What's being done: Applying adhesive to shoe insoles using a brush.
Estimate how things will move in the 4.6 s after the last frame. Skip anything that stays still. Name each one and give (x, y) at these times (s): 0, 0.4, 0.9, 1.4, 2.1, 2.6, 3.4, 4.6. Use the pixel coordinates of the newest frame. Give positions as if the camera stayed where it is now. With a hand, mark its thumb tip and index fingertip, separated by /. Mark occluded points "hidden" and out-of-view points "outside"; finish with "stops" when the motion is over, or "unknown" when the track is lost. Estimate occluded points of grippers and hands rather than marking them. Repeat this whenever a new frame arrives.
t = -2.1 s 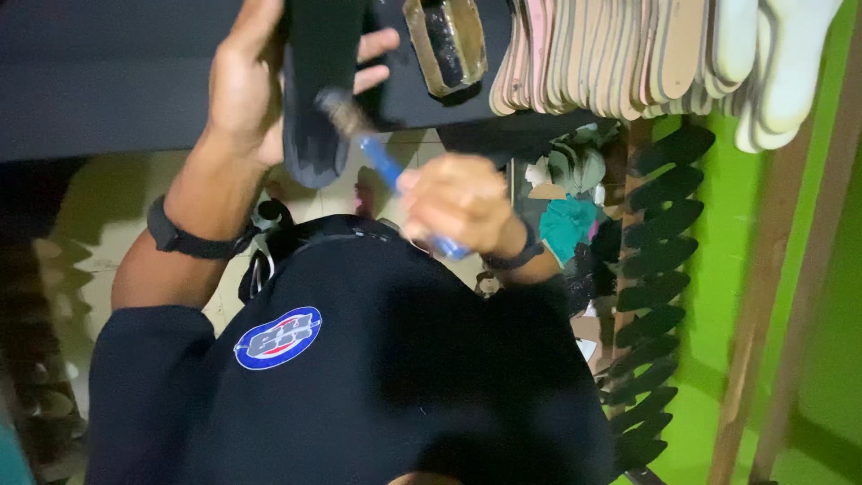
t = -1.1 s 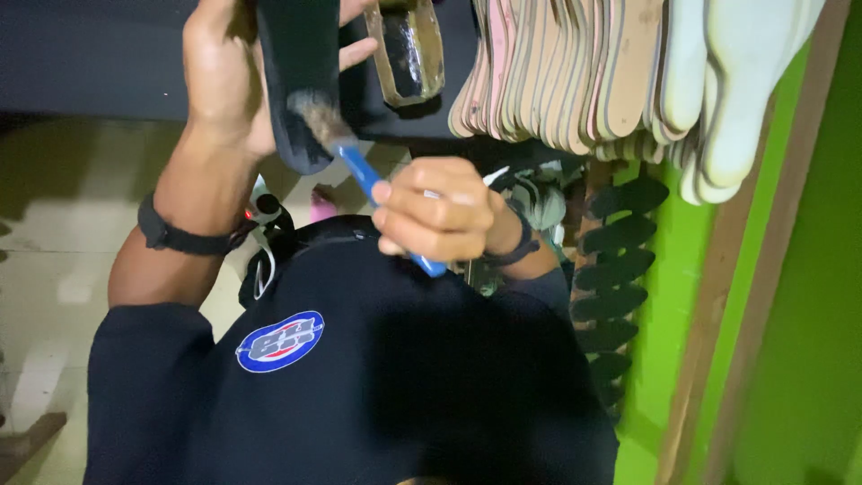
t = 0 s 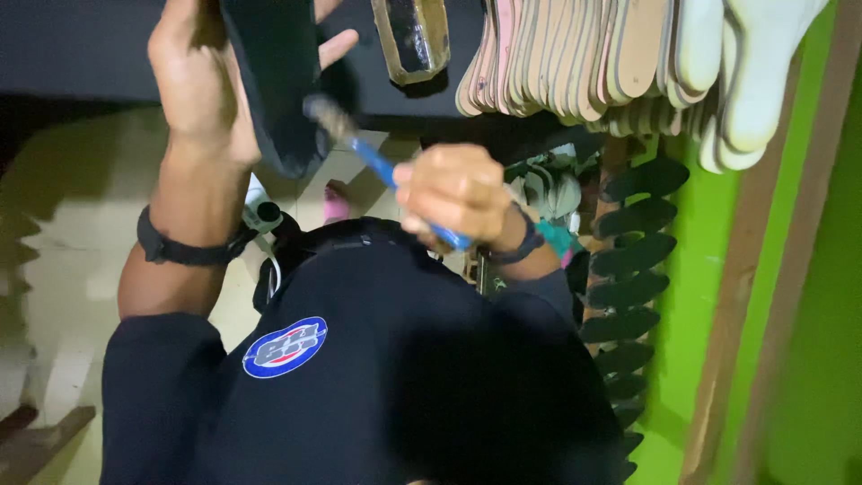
blue-handled glue brush: (381, 167) (371, 170) (450, 40) (407, 44) stops
black insole: (276, 61) (255, 51) outside outside (435, 124) (605, 346) outside outside
left hand: outside outside outside outside (412, 81)/(446, 133) (607, 333)/(606, 355) (675, 476)/(671, 483) outside
right hand: (410, 211)/(410, 188) (395, 209)/(397, 187) (461, 53)/(463, 41) (404, 78)/(404, 55) (422, 249)/(445, 225) (488, 391)/(536, 383) outside outside

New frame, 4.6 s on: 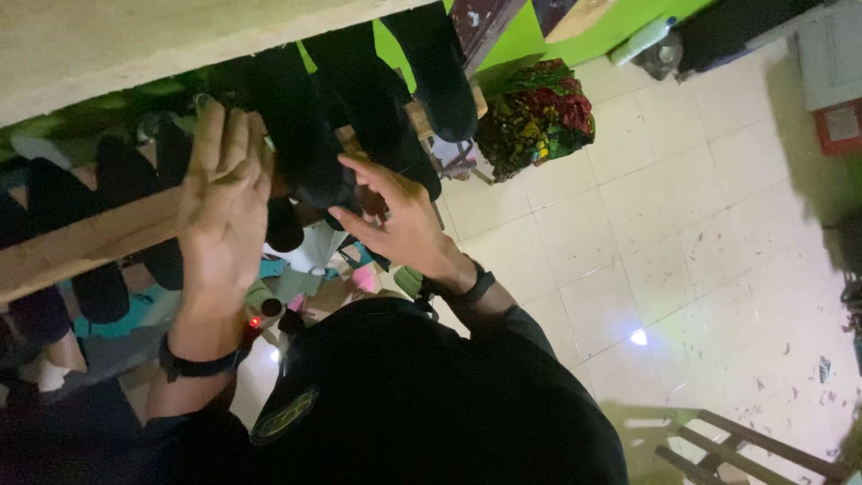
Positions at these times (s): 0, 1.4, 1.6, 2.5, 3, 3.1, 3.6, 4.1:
black insole: (294, 115) (304, 146) (304, 146) hidden hidden hidden hidden hidden
left hand: (240, 171)/(217, 104) outside outside outside outside outside unknown
right hand: (338, 214)/(342, 157) (296, 310)/(287, 293) (210, 428)/(195, 416) outside outside outside outside outside

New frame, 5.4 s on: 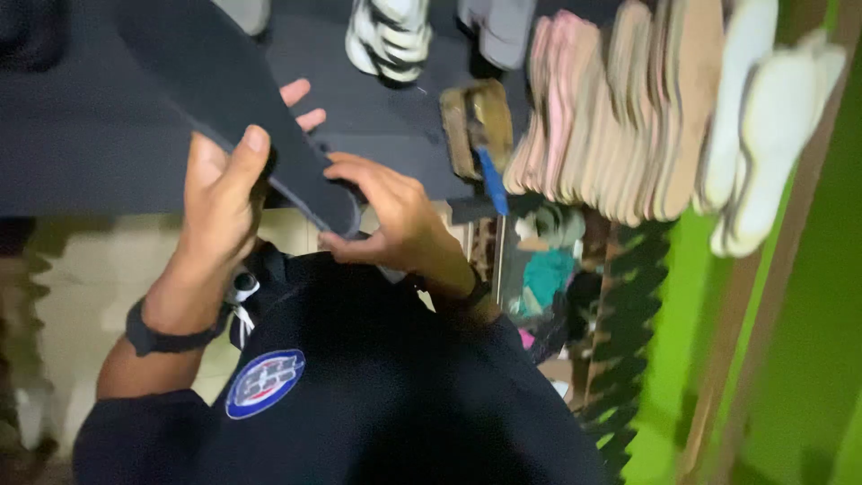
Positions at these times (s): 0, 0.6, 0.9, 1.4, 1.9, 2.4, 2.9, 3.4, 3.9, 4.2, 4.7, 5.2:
blue-handled glue brush: (485, 164) (485, 164) (489, 169) (499, 163) (504, 172) (556, 192) (452, 230) (530, 154) (481, 195) (478, 171) (495, 191) (444, 256)
black insole: (236, 101) (387, 163) (382, 176) (386, 177) (392, 168) (409, 160) (400, 160) (411, 175) (396, 166) (384, 162) (387, 173) (368, 165)
left hand: (256, 128)/(266, 81) (408, 167)/(426, 145) (402, 179)/(420, 160) (408, 182)/(423, 162) (411, 165)/(432, 150) (405, 143)/(451, 144) (387, 144)/(440, 131) (402, 164)/(452, 159) (364, 149)/(428, 155) (361, 151)/(423, 154) (367, 150)/(433, 142) (327, 141)/(417, 130)
right hand: (325, 240)/(332, 173) (488, 224)/(509, 190) (487, 198)/(494, 181) (505, 175)/(513, 160) (521, 174)/(521, 166) (590, 217)/(586, 199) (465, 270)/(474, 253) (545, 194)/(549, 171) (517, 210)/(513, 194) (483, 210)/(495, 195) (520, 214)/(524, 199) (457, 280)/(464, 267)

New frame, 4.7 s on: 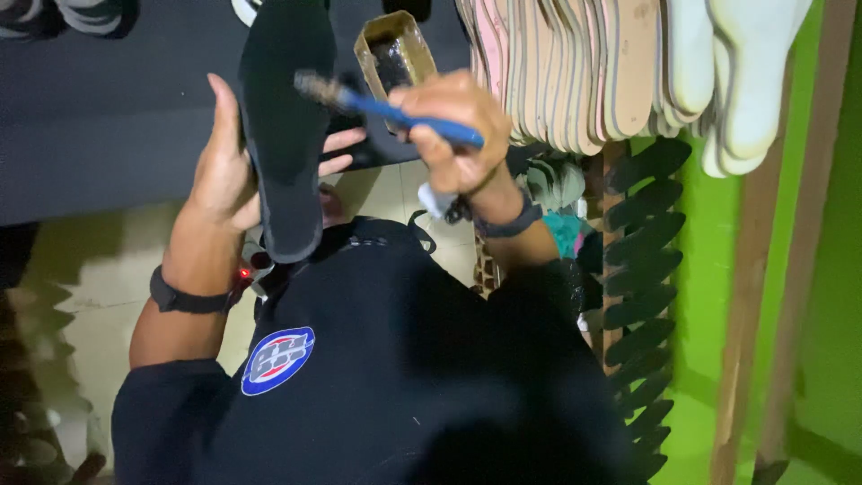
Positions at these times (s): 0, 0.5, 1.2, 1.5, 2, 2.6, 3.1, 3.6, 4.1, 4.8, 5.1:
blue-handled glue brush: (387, 110) (344, 203) (355, 182) (346, 141) (364, 157) (335, 250) (315, 259) (342, 187) (343, 182) (359, 161) (337, 226)
black insole: (285, 121) (271, 118) (284, 131) (303, 142) (303, 150) (285, 140) (261, 139) (274, 138) (264, 134) (258, 123) (237, 114)
left hand: (197, 74)/(317, 69) (176, 81)/(296, 57) (187, 86)/(301, 65) (223, 94)/(323, 74) (238, 113)/(327, 104) (229, 126)/(308, 101) (195, 129)/(281, 97) (198, 123)/(295, 90) (181, 118)/(281, 77) (166, 102)/(278, 43) (149, 70)/(246, 31)
right hand: (412, 130)/(412, 109) (359, 229)/(359, 209) (367, 212)/(368, 195) (355, 189)/(363, 171) (395, 161)/(385, 144) (354, 288)/(350, 270) (338, 300)/(337, 278) (360, 227)/(367, 210) (362, 215)/(360, 191) (389, 200)/(386, 166) (348, 267)/(353, 249)

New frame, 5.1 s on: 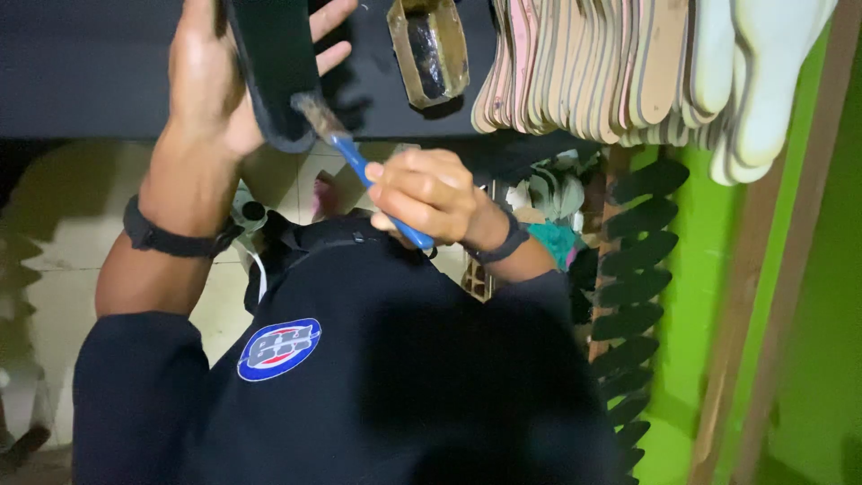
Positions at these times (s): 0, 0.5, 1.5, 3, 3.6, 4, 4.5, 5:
blue-handled glue brush: (361, 167) (415, 174) (395, 167) (231, 104) (423, 29) (414, 60) (421, 71) hidden
black insole: (273, 43) (289, 45) (295, 36) outside outside outside (310, 67) (575, 343)
left hand: outside outside outside outside outside outside (271, 47)/(329, 67) (549, 303)/(565, 314)
right hand: (365, 214)/(375, 191) (435, 190)/(431, 166) (413, 201)/(415, 175) (274, 173)/(276, 142) (450, 57)/(455, 46) (427, 102)/(442, 81) (470, 209)/(488, 194) (483, 387)/(540, 377)

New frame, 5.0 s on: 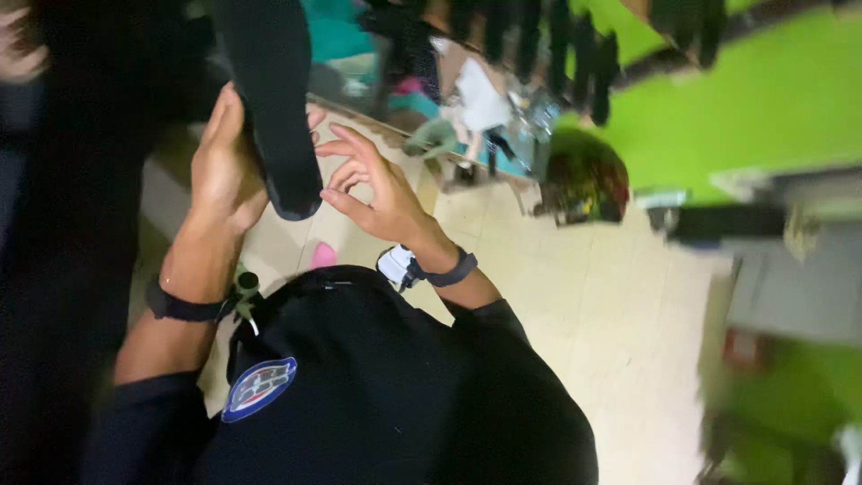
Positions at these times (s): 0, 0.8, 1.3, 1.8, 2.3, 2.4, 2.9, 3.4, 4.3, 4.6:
black insole: (269, 84) outside outside outside outside outside outside outside hidden hidden
left hand: (227, 94)/(264, 73) outside outside outside outside outside outside outside outside outside
right hand: (330, 198)/(336, 132) (459, 124)/(508, 73) (513, 79)/(571, 28) (608, 28)/outside (623, 11)/outside (621, 11)/outside (614, 12)/outside (615, 29)/(636, 3) (274, 115)/(261, 96) (35, 215)/outside

